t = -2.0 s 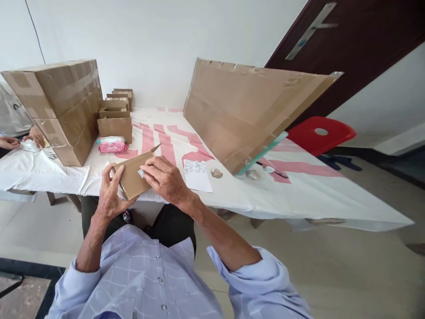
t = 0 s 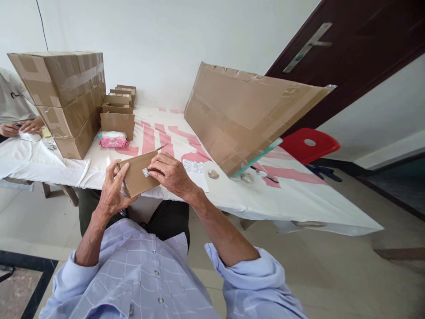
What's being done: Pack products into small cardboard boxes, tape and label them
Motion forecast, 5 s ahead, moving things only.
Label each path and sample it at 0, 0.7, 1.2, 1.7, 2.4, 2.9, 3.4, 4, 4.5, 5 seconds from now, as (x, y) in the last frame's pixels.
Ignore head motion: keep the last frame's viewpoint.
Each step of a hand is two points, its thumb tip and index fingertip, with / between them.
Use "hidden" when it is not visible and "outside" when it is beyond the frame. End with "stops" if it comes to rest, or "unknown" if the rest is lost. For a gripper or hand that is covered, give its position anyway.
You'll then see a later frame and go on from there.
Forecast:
right hand: (148, 169)/(147, 173) (147, 168)/(142, 173) (141, 162)/(139, 167) (141, 163)/(141, 168) (149, 168)/(143, 174) (150, 169)/(146, 175) (150, 170)/(145, 177) (152, 167)/(146, 162) (150, 170)/(145, 176) (149, 171)/(145, 177)

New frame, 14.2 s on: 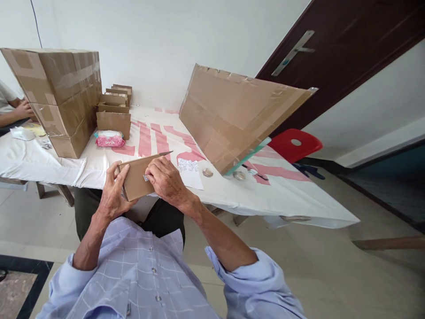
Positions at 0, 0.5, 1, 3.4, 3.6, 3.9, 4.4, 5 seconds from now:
small open cardboard box: (139, 178) (139, 177) (139, 176) (125, 131) (128, 131) (140, 133) stops
small white label sticker: (146, 178) (145, 178) (146, 179) (204, 182) (203, 183) (204, 181) (211, 180) (212, 179)
left hand: (136, 195)/(129, 166) (136, 194)/(129, 165) (136, 194)/(127, 165) (112, 148)/(110, 149) (115, 151)/(113, 154) (179, 176)/(178, 172) (192, 197)/(194, 185) (190, 194)/(195, 186)
right hand: (148, 171)/(146, 178) (149, 173)/(146, 181) (150, 174)/(148, 181) (207, 180)/(206, 181) (206, 180)/(205, 182) (206, 178)/(206, 180) (215, 177)/(214, 180) (215, 175)/(214, 178)

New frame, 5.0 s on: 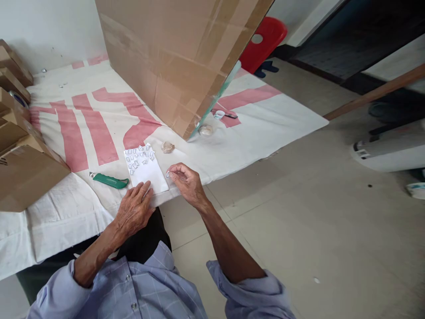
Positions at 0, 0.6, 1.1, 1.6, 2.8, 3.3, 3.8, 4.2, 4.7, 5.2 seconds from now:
small white label sticker: (168, 175) (156, 167) (151, 166) (140, 170) stops
small white label sticker: hidden hidden hidden hidden hidden hidden (150, 159) (151, 160) (151, 159) (148, 171)
left hand: (151, 207)/(153, 192) (152, 190)/(153, 194) (150, 191)/(152, 197) (150, 196)/(154, 200) (150, 195)/(153, 201) (149, 193)/(154, 198) (148, 193)/(153, 197) (148, 193)/(153, 198) (149, 193)/(153, 198) (148, 187)/(144, 184)
right hand: (168, 173)/(169, 174) (157, 167)/(158, 169) (151, 166)/(153, 168) (143, 170)/(143, 171) (144, 170)/(140, 171) (157, 160)/(152, 156) (154, 163)/(151, 163) (154, 163)/(152, 163) (155, 161)/(153, 163) (152, 169)/(151, 173)

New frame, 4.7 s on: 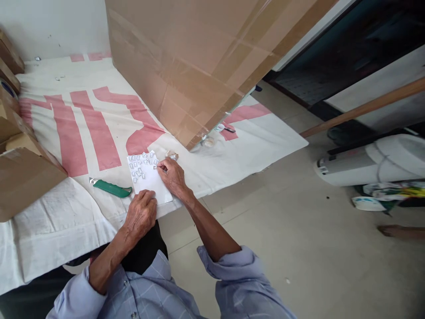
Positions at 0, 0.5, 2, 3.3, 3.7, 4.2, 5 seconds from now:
small white label sticker: (155, 167) (156, 181) (157, 185) (145, 169) stops
left hand: (153, 203)/(157, 208) (155, 197)/(150, 194) (150, 197)/(153, 196) (150, 202)/(154, 208) (149, 201)/(154, 207) stops
right hand: (159, 168)/(157, 170) (160, 178)/(159, 182) (158, 183)/(159, 185) (146, 168)/(144, 172) (170, 153)/(164, 153) (173, 155)/(171, 154) (176, 156)/(174, 158)

